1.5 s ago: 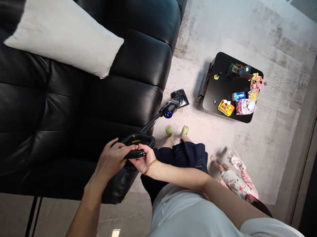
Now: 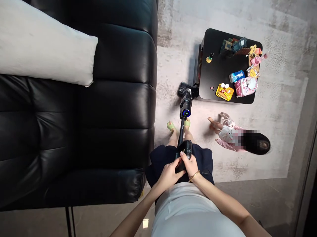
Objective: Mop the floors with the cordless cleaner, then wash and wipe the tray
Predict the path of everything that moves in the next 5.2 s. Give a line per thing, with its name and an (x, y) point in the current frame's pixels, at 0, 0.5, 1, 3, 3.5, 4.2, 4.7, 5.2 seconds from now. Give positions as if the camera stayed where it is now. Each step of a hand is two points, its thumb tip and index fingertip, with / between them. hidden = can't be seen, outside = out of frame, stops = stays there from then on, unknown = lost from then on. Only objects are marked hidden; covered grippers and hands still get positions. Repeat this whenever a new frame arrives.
black cordless floor cleaner: (185, 113) (184, 116) (191, 98) (199, 78) (205, 128) (197, 122) (188, 101) (185, 89)
left hand: (184, 171)/(185, 161) (183, 173)/(182, 166) (203, 151)/(198, 141) (200, 122)/(204, 113) (230, 186)/(231, 172) (180, 139)/(183, 136) (167, 108)/(167, 107) (165, 100)/(166, 100)
right hand: (180, 152)/(183, 159) (172, 159)/(180, 165) (190, 140)/(197, 140) (203, 109)/(202, 112) (233, 171)/(235, 170) (233, 164)/(236, 167) (200, 136)/(202, 138) (191, 120)/(192, 121)

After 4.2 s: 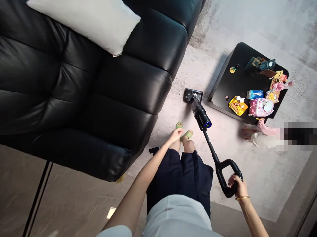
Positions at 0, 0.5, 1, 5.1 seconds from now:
black cordless floor cleaner: (205, 121) (200, 103) (200, 92) outside
left hand: (182, 133)/(185, 131) (177, 103)/(177, 102) (177, 97)/(178, 97) outside
right hand: (231, 176)/(234, 181) (201, 139)/(202, 142) (195, 122)/(196, 124) outside

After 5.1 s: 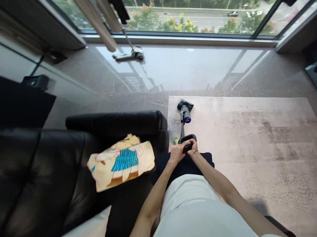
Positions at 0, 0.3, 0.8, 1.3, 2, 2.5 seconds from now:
black cordless floor cleaner: (186, 118) (184, 96) (205, 70) (229, 59) (269, 60) (294, 72)
left hand: (184, 153)/(186, 145) (158, 113)/(165, 112) (181, 78)/(183, 80) (209, 68)/(212, 69) (248, 56)/(251, 60) (282, 53)/(282, 59)
right hand: (189, 136)/(191, 142) (169, 109)/(170, 110) (190, 77)/(190, 77) (222, 65)/(220, 67) (257, 61)/(256, 61) (285, 59)/(286, 58)

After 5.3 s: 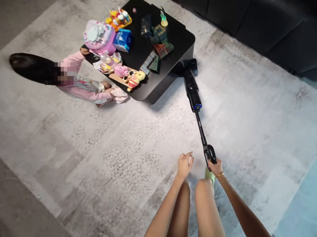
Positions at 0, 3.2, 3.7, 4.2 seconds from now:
black cordless floor cleaner: (196, 105) (209, 124) (215, 131) (216, 131)
left hand: (193, 159)/(194, 153) (208, 130)/(205, 132) (225, 150)/(224, 155) (225, 140)/(225, 146)
right hand: (209, 161)/(211, 165) (213, 152)/(215, 153) unknown

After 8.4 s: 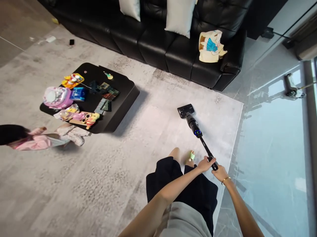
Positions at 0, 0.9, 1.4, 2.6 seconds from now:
black cordless floor cleaner: (197, 131) (171, 59) (144, 31) (72, 3)
left hand: (215, 158)/(210, 160) (194, 62)/(193, 70) (165, 29)/(167, 36) outside
right hand: (214, 172)/(214, 172) (197, 72)/(196, 71) (170, 35)/(170, 33) outside/(103, 0)

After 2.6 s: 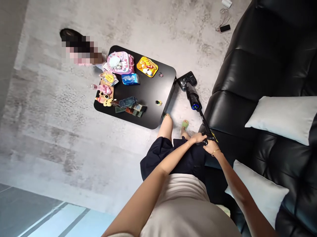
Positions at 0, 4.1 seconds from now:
black cordless floor cleaner: (195, 104) outside
left hand: (206, 136)/(203, 140) outside

